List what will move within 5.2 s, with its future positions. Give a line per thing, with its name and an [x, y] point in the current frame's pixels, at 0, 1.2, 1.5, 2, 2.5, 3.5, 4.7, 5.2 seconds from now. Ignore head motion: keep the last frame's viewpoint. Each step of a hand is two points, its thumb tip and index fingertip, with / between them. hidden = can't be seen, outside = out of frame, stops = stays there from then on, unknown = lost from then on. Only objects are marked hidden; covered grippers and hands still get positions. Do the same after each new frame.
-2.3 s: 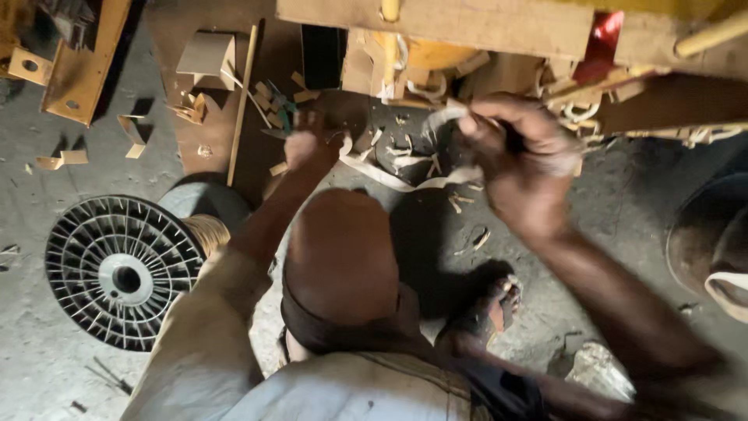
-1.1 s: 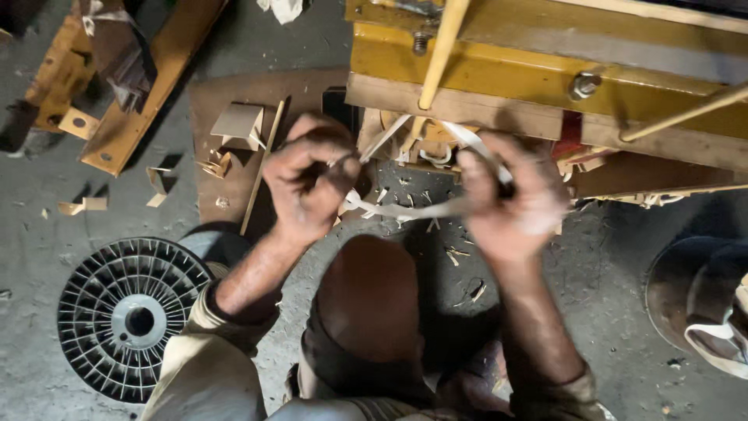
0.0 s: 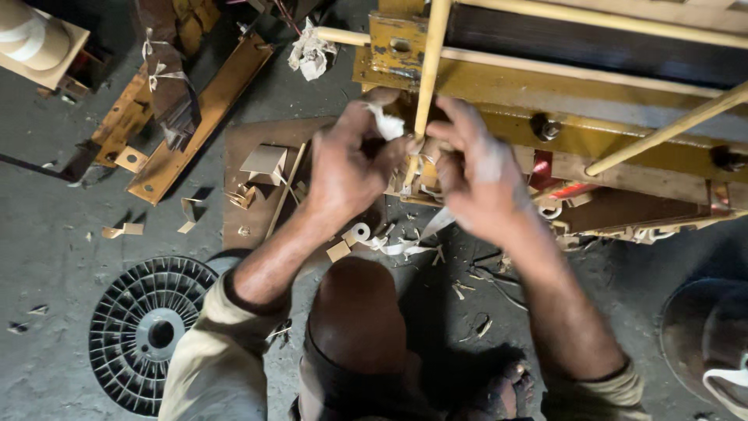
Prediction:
white cloth tape strip: [392, 126] [389, 190] [376, 177] [355, 155] [373, 149] [411, 136] hidden hidden
left hand: [408, 143]/[394, 105] [387, 172]/[392, 171] [361, 168]/[357, 175] [354, 167]/[353, 184] [388, 176]/[395, 177] [404, 167]/[406, 152] unknown
right hand: [446, 162]/[448, 107] [383, 227]/[385, 210] [421, 155]/[428, 128] [365, 117]/[380, 96] [389, 167]/[388, 156] [425, 142]/[429, 137] unknown

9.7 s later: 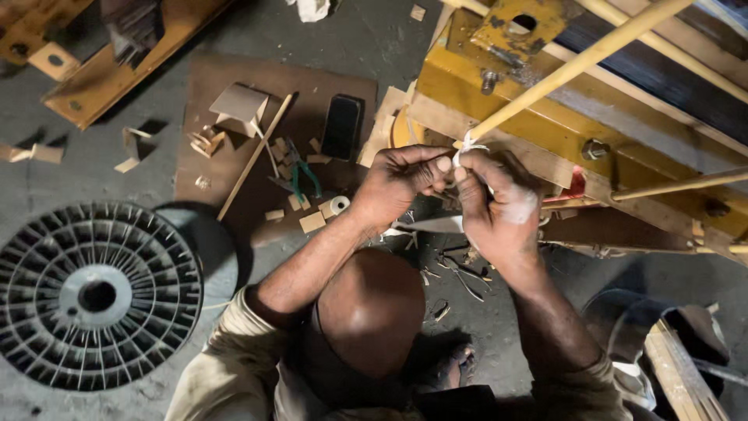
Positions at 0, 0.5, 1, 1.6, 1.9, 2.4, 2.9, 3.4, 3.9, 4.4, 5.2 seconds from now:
white cloth tape strip: [465, 152] [469, 147] [469, 166] [446, 192] [425, 204] [453, 158] [458, 163] [464, 158] [445, 167] [554, 302] [438, 265]
dark-handled cutting pliers: [465, 276] [465, 276] [465, 276] [465, 276] [465, 276] [455, 276] [482, 202] [482, 190] [463, 197] [482, 248] [502, 301]
left hand: [441, 168]/[452, 158] [435, 160]/[425, 156] [452, 179]/[451, 171] [418, 176]/[416, 185] [430, 150]/[417, 164] [433, 157]/[436, 172] [451, 174]/[455, 172] [456, 173]/[455, 176] [436, 177]/[439, 177] [549, 304]/[558, 301] [345, 209]/[336, 187]
right hand: [460, 168]/[462, 158] [499, 154]/[495, 148] [481, 184]/[483, 173] [469, 260]/[469, 240] [466, 299]/[472, 283] [448, 294]/[452, 294] [471, 235]/[471, 231] [473, 221]/[483, 213] [450, 229]/[469, 225] [482, 293]/[507, 257] [558, 313]/[556, 298]

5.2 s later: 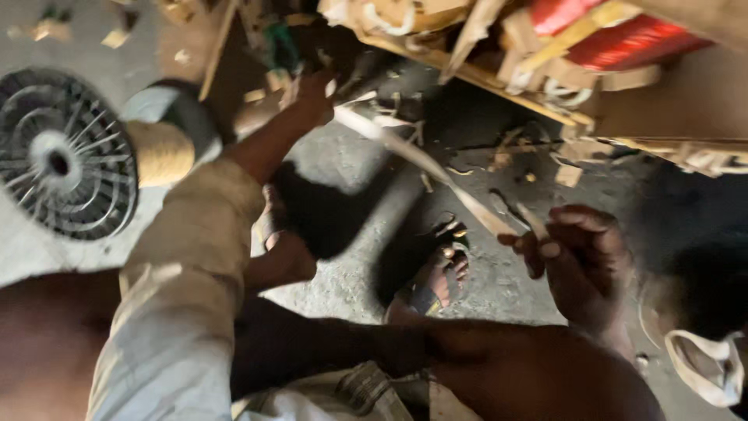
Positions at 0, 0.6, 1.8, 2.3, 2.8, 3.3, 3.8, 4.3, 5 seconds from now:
white cloth tape strip: [427, 164] [508, 212] [533, 100] [505, 134] [546, 140] [429, 163] [451, 158] [597, 216] [536, 161]
small roll of white tape: [328, 96] [337, 88] [343, 102] stops
left hand: [340, 89]/[329, 58] [345, 82]/[335, 80] [492, 48]/[502, 63] [548, 9]/[561, 0] [566, 16]/[570, 14] [580, 39]/[590, 52] unknown
right hand: [561, 248]/[568, 226] outside [570, 97]/[588, 84] [563, 52]/[556, 43] [601, 66]/[613, 36] [587, 76]/[609, 50] [709, 68]/[723, 59] [589, 184]/[636, 163] [709, 40]/[728, 20]

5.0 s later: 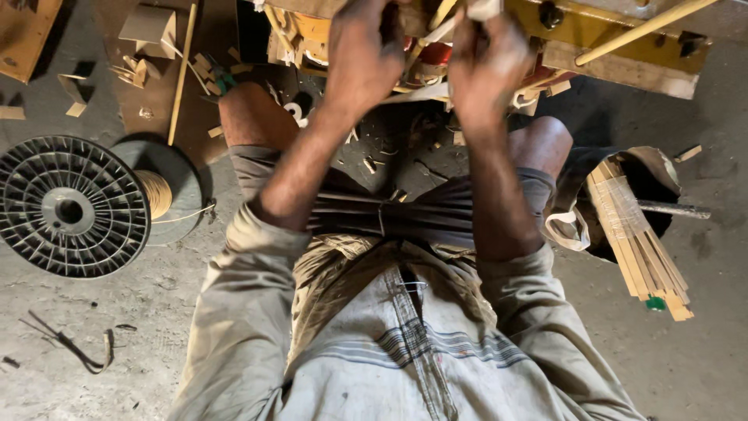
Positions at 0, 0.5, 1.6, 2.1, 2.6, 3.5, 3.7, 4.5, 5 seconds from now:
white cloth tape strip: [423, 94] [384, 116] [403, 89] [397, 81] [416, 55] [418, 62] [421, 58] [428, 60] [429, 70]
left hand: [398, 25]/outside [422, 13]/[404, 1] [388, 70]/[401, 73] [398, 60]/[404, 57] [413, 79]/[412, 71] [419, 65]/[417, 69] [412, 70]/[415, 67] [412, 80]/[409, 58] [414, 62]/[406, 60]
right hand: [470, 22]/[472, 13] [457, 53]/[452, 9] [395, 134]/[391, 115] unknown

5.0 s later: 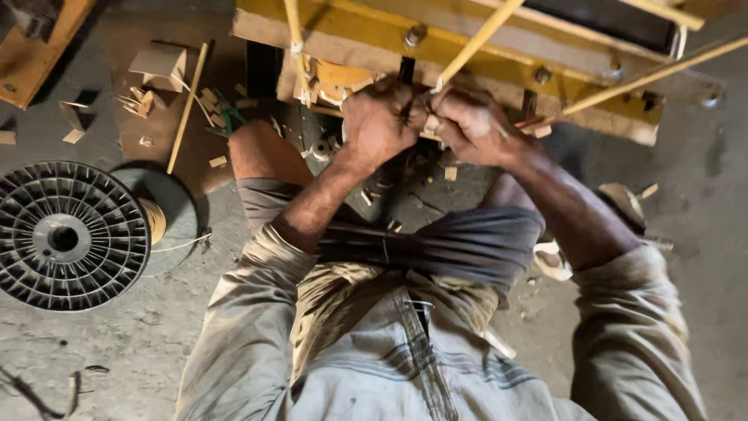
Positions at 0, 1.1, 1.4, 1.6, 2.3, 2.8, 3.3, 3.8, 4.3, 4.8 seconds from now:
white cloth tape strip: [432, 108] [423, 120] [427, 118] [437, 101] [438, 102] [449, 115] [426, 143] [414, 159] [412, 158] [423, 108]
dark-handled cutting pliers: [427, 205] [427, 205] [427, 205] [427, 205] [427, 205] [427, 205] [427, 205] [412, 217] [402, 208] [439, 141]
left hand: [420, 101]/[412, 98] [427, 108]/[431, 100] [424, 105]/[429, 104] [427, 108]/[435, 106] [429, 107]/[431, 103] [441, 119]/[439, 113] [420, 121]/[414, 115] [400, 122]/[392, 147] [402, 117]/[395, 132] [415, 119]/[415, 110]
right hand: [436, 121]/[440, 113] [440, 124]/[439, 108] [435, 120]/[443, 106] [442, 105]/[449, 98] [449, 104]/[446, 96] [452, 116]/[459, 105] [432, 162]/[443, 155] [411, 223]/[414, 215] [405, 220]/[408, 208] [439, 168]/[451, 164]

